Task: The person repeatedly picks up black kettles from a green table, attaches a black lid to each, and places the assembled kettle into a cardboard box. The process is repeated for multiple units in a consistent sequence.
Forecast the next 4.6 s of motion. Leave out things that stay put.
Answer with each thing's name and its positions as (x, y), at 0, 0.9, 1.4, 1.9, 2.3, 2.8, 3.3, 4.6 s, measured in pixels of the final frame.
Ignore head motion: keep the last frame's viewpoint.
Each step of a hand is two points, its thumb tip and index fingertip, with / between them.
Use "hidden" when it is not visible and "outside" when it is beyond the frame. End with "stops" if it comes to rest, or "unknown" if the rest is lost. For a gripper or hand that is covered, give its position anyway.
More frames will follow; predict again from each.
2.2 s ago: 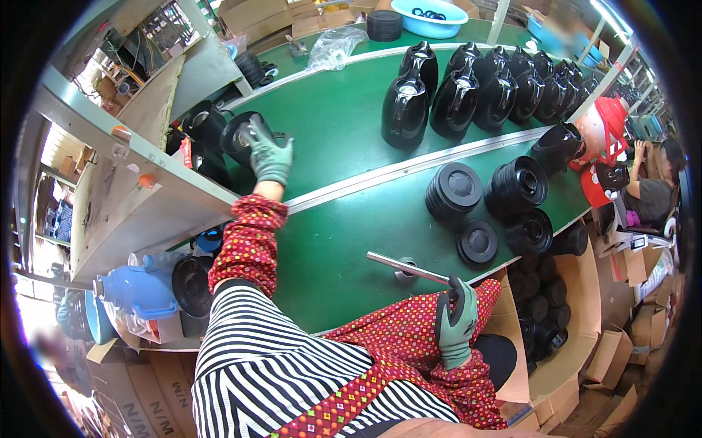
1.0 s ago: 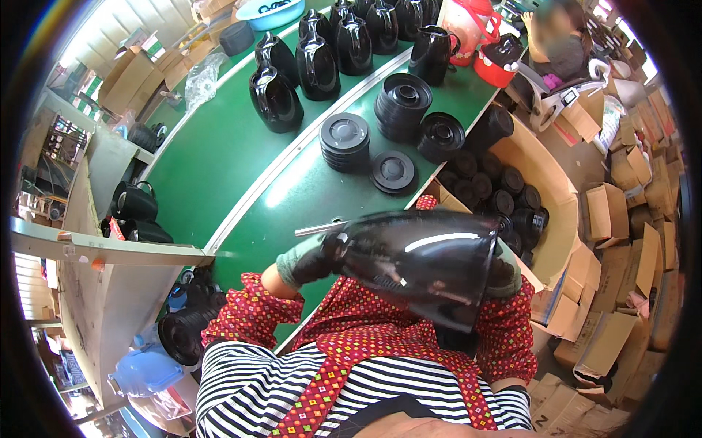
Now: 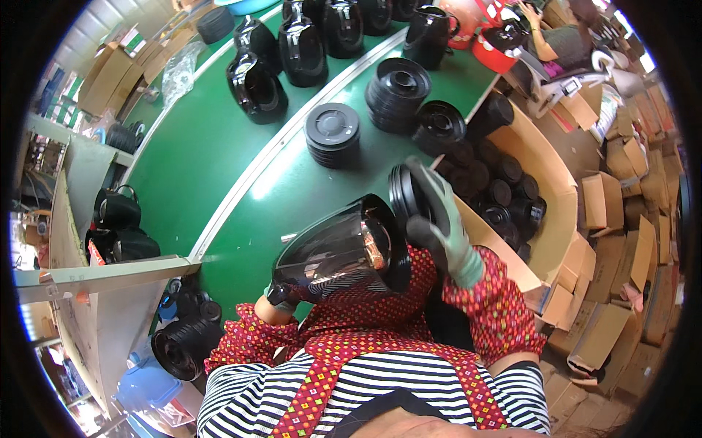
black kettle: (338, 254) (412, 268) (399, 268) (406, 268) (402, 278) (424, 274) (420, 291) (406, 293)
round black lid: (408, 200) (479, 259) (477, 277) (468, 271) (476, 293) (481, 274) (488, 297) (477, 308)
left hand: (350, 283)/(356, 236) (361, 243)/(351, 207) (366, 272)/(368, 229) (373, 250)/(370, 216) (379, 282)/(391, 254) (379, 255)/(375, 218) (369, 274)/(360, 243) (396, 290)/(412, 254)
right hand: (405, 228)/(414, 164) (496, 251)/(472, 208) (456, 322)/(481, 239) (473, 255)/(459, 224) (437, 344)/(496, 258) (509, 265)/(483, 223) (502, 301)/(494, 251) (443, 342)/(475, 289)

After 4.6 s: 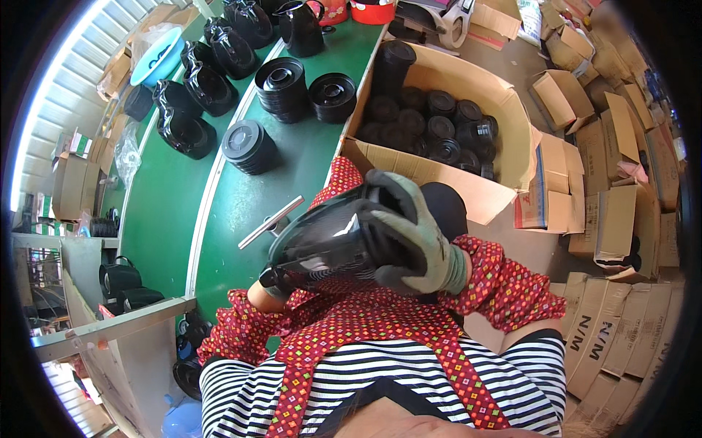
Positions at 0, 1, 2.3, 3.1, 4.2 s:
black kettle: (329, 245) (262, 236) (314, 195) (369, 244) (373, 290)
round black lid: (391, 230) (304, 158) hidden (309, 156) (309, 156)
round black lid: (332, 92) (332, 92) (418, 226) (479, 236) (413, 195)
left hand: (336, 249)/(340, 212) (258, 241)/(256, 214) (340, 239)/(352, 210) (355, 245)/(367, 217) (357, 254)/(369, 228)
right hand: (375, 277)/(363, 210) (301, 168)/(294, 137) (403, 236)/(421, 195) (515, 226)/(469, 185) (457, 161)/(406, 145)

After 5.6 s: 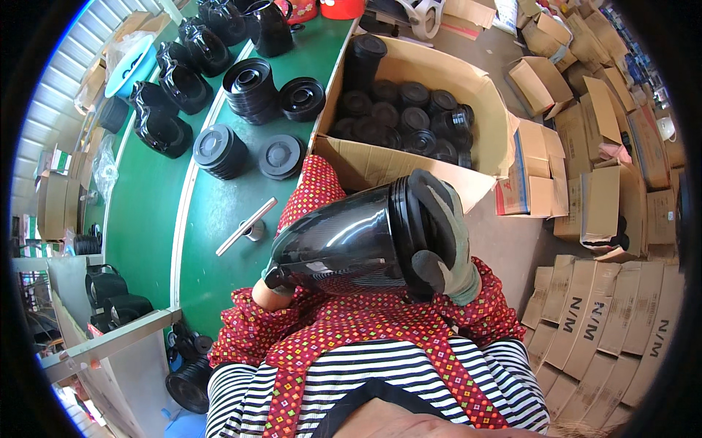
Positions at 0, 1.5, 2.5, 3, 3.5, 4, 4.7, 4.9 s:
black kettle: (340, 245) (316, 243) (318, 254) (325, 211) (316, 241) (315, 242) (377, 215) (371, 212)
round black lid: (415, 237) (398, 224) (380, 247) (398, 204) (395, 234) (388, 231) hidden hidden
left hand: (339, 263)/(353, 233) (287, 256)/(268, 211) (323, 255)/(329, 221) (284, 204)/(278, 173) (301, 245)/(301, 211) (309, 241)/(319, 211) (348, 275)/(316, 200) (362, 276)/(338, 210)
right hand: (405, 262)/(416, 183) (415, 201)/(363, 173) (383, 302)/(362, 199) (392, 177)/(368, 160) (399, 241)/(373, 179) (388, 260)/(375, 184) (426, 182)/(382, 177) (425, 183)/(380, 175)

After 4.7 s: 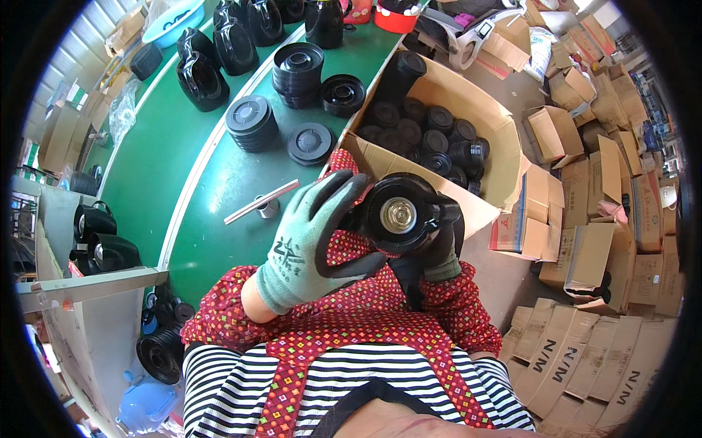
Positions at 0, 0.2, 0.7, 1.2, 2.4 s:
black kettle: (399, 215) (404, 208) (340, 209) (347, 211) (382, 211)
metal T-handle tool: (263, 203) (263, 203) (263, 203) (263, 203) (340, 157)
left hand: (370, 262)/(364, 182) (381, 265)/(382, 196) (342, 257)/(347, 215) (345, 252)/(353, 208) (302, 192)/(323, 147)
right hand: (447, 196)/(411, 182) (447, 196)/(410, 179) (389, 253)/(383, 191) (373, 253)/(365, 190) (384, 167)/(368, 133)

